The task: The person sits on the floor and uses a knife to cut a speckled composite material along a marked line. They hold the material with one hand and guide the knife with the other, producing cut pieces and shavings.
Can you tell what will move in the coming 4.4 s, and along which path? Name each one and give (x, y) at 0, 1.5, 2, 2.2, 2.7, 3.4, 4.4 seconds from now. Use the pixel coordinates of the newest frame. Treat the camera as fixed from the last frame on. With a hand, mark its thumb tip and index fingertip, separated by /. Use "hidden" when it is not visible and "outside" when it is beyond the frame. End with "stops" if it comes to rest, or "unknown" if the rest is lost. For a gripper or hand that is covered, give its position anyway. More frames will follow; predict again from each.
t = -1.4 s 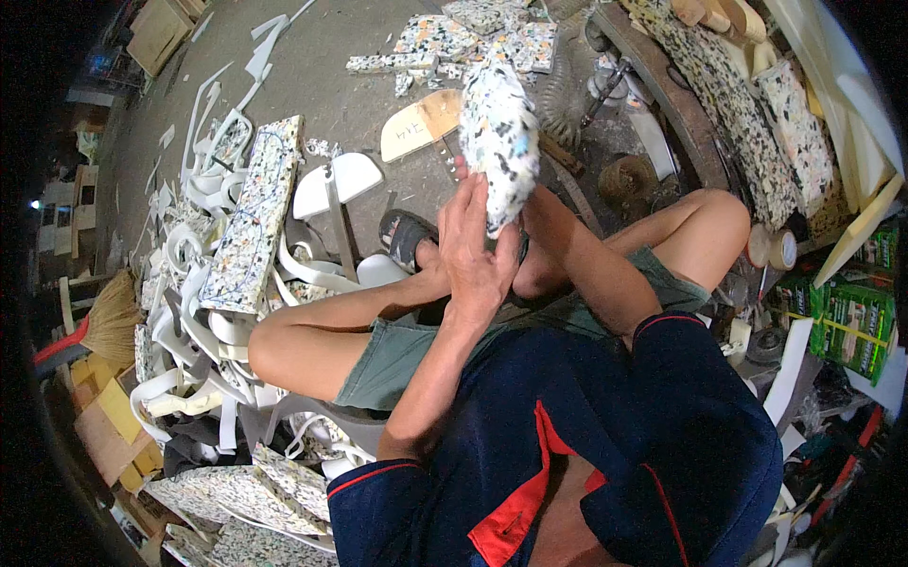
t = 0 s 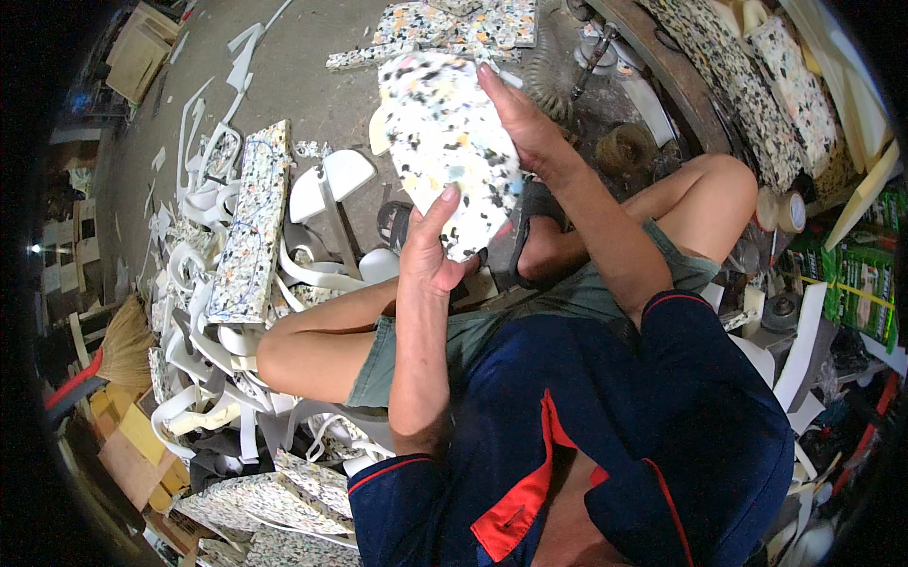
rounded speckled foam piece: (448, 149) (250, 202) (252, 199) (257, 196) (271, 194) (293, 178) (296, 189)
long knife with wooden handle: hidden (458, 65) (286, 193) (273, 196) (288, 193) (360, 174) (506, 110)
left hand: (451, 186)/(458, 162) (305, 201)/(281, 187) (311, 201)/(288, 180) (310, 204)/(296, 179) (322, 205)/(305, 178) (346, 201)/(322, 175) (312, 258)/(325, 203)
right hand: (476, 73)/(443, 86) (527, 134)/(522, 103) (445, 219)/(385, 199) (433, 216)/(372, 196) (454, 222)/(404, 188) (527, 211)/(473, 185) (560, 151)/(551, 114)

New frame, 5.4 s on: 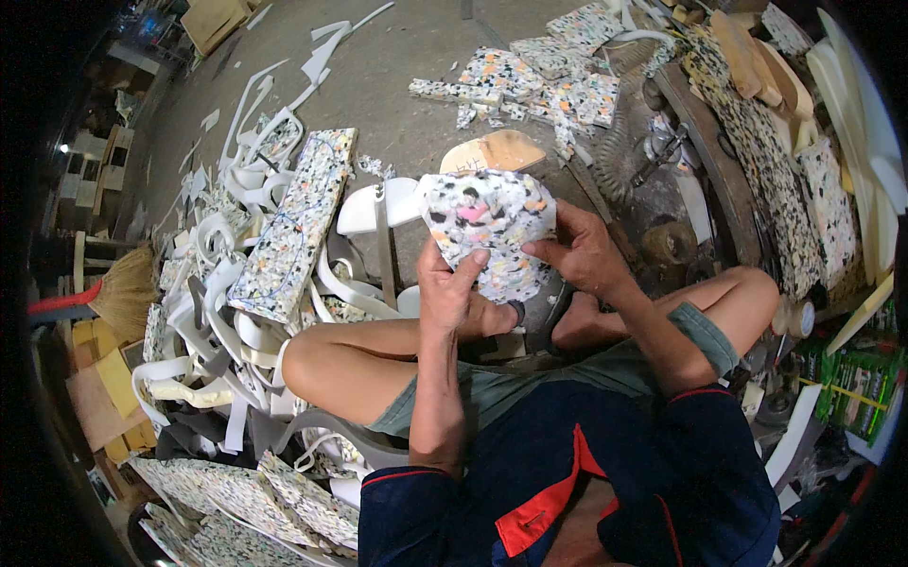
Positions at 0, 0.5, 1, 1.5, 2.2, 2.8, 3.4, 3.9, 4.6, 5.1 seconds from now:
rounded speckled foam piece: (490, 227) (486, 231) (484, 227) (481, 240) (489, 235) (492, 278) (534, 260) (529, 307) stops
speckled foam slab with blue outline: (295, 223) (295, 223) (295, 223) (295, 223) (295, 223) (295, 223) (295, 223) (295, 223) (295, 223) (318, 214)
left hand: (483, 249)/(467, 215) (483, 252)/(458, 213) (480, 234)/(457, 218) (477, 248)/(442, 202) (420, 245)/(431, 224) (427, 245)/(455, 239) (270, 341)/(275, 333) (391, 261)/(382, 268) (382, 239)/(366, 243) (281, 226)/(262, 231)
right hand: (524, 249)/(521, 220) (521, 250)/(530, 224) (521, 245)/(531, 214) (536, 261)/(529, 227) (521, 280)/(522, 227) (523, 274)/(530, 241) (550, 231)/(561, 237) (550, 286)/(559, 286) (542, 241)/(553, 221) (527, 243)/(528, 212)

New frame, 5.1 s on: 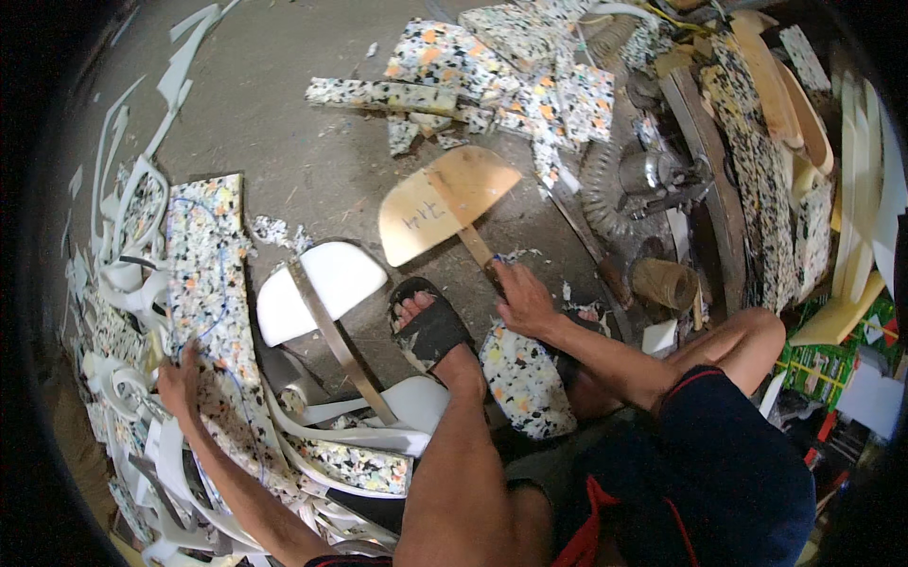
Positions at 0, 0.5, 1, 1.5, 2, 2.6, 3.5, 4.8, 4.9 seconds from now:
long knife with wooden handle: (587, 242) (587, 242) (588, 245) (540, 264) (414, 250) (426, 258) (395, 241) (419, 259) (432, 267)
speckled foam slab with blue outline: (220, 319) (291, 211) (393, 219) (380, 236) (386, 236) (387, 237) (389, 231) stops
left hand: (183, 347)/(163, 354) (183, 320)/(175, 308) (343, 201)/(339, 214) (334, 215)/(327, 228) (340, 212)/(328, 226) (340, 212)/(330, 222) (341, 212)/(329, 223) (341, 215)/(329, 234) (341, 216)/(329, 234)
right hand: (501, 300)/(497, 261) (478, 275)/(471, 251) (603, 296)/(615, 272) (562, 310)/(560, 281) (473, 293)/(466, 268) (478, 291)/(470, 268) (443, 277)/(448, 262) (478, 297)/(480, 283) (484, 301)/(486, 287)

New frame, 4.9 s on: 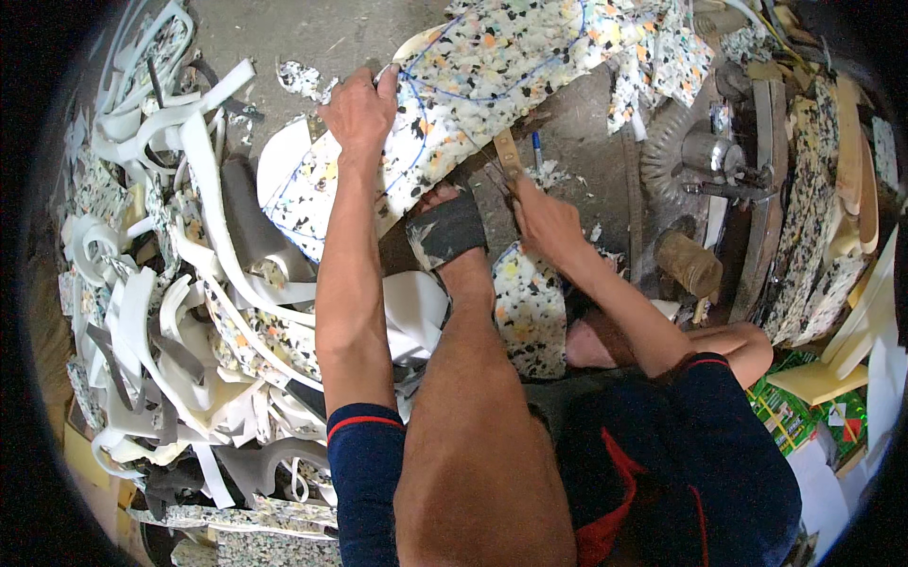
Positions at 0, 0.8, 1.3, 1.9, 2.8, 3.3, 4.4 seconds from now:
long knife with wooden handle: (478, 152) (469, 127) (523, 204) (631, 47) (534, 40) (547, 59) (506, 85)
speckled foam slab with blue outline: (443, 111) (484, 60) (507, 49) (507, 49) (406, 90) (410, 81) (382, 68)
shorter speckled foam block with blue outline: hidden (383, 157) (327, 169) (299, 175) stops
left hand: (396, 69)/(374, 86) (395, 66)/(371, 88) (274, 74)/(258, 91) (396, 45)/(356, 48) (343, 27)/outside (348, 27)/(291, 18) (461, 65)/(430, 32)
right hand: (520, 206)/(526, 192) (516, 196)/(522, 184) (556, 237)/(562, 213) (588, 94)/(597, 97) (501, 109)/(529, 100) (485, 127)/(497, 121) (548, 149)/(551, 121)

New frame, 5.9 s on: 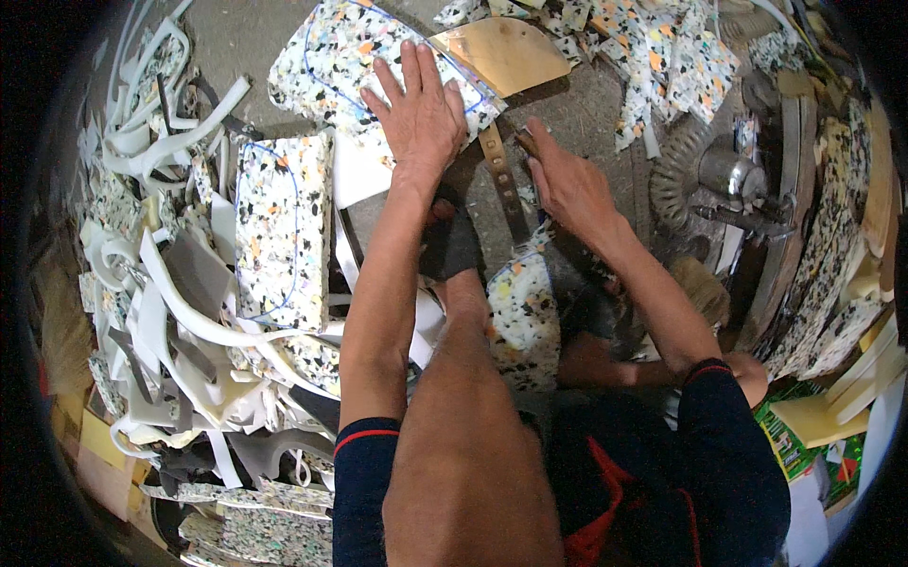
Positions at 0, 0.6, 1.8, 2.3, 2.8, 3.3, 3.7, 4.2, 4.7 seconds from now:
long knife with wooden handle: (491, 102) (470, 76) (490, 99) (491, 105) (487, 95) (491, 99) (540, 171) (508, 110) (598, 121)
speckled foam slab with blue outline: (376, 82) (375, 72) hidden (378, 77) (382, 79) (382, 83) (382, 87) (385, 85) (418, 112)
thin speckled foam offcut strip: hidden hidden hidden hidden hidden hidden (474, 76) (475, 70) (510, 85)
right hand: (531, 162)/(535, 120) (515, 145)/(518, 101) (531, 168)/(534, 125) (529, 170)/(531, 131) (523, 166)/(527, 124) (526, 165)/(532, 127) (574, 227)/(583, 188) (546, 171)/(556, 134) (602, 197)/(619, 156)

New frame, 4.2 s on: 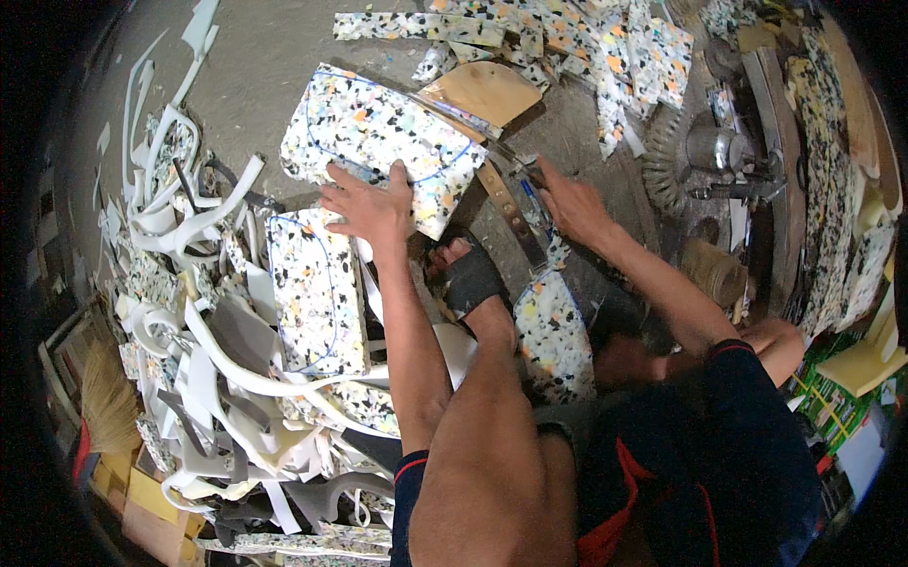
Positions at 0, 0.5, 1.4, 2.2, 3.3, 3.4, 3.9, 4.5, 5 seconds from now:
long knife with wooden handle: (497, 145) (578, 135) (470, 149) (449, 137) (438, 124) (426, 112) (431, 115) (446, 132) (452, 137)
speckled foam slab with blue outline: (383, 145) (416, 164) (437, 196) stops
thin speckled foam offcut strip: (458, 115) (490, 121) (547, 136) stops
left hand: (399, 164)/(329, 168) (371, 168)/(326, 162) (414, 122)/(398, 98) (416, 123)/(398, 99) stops
right hand: (544, 193)/(545, 156) (599, 204)/(606, 162) (533, 222)/(515, 179) (518, 208)/(492, 168) (499, 189)/(473, 152) (485, 173)/(460, 137) (493, 180)/(465, 144) (504, 197)/(480, 161) (513, 206)/(491, 168)

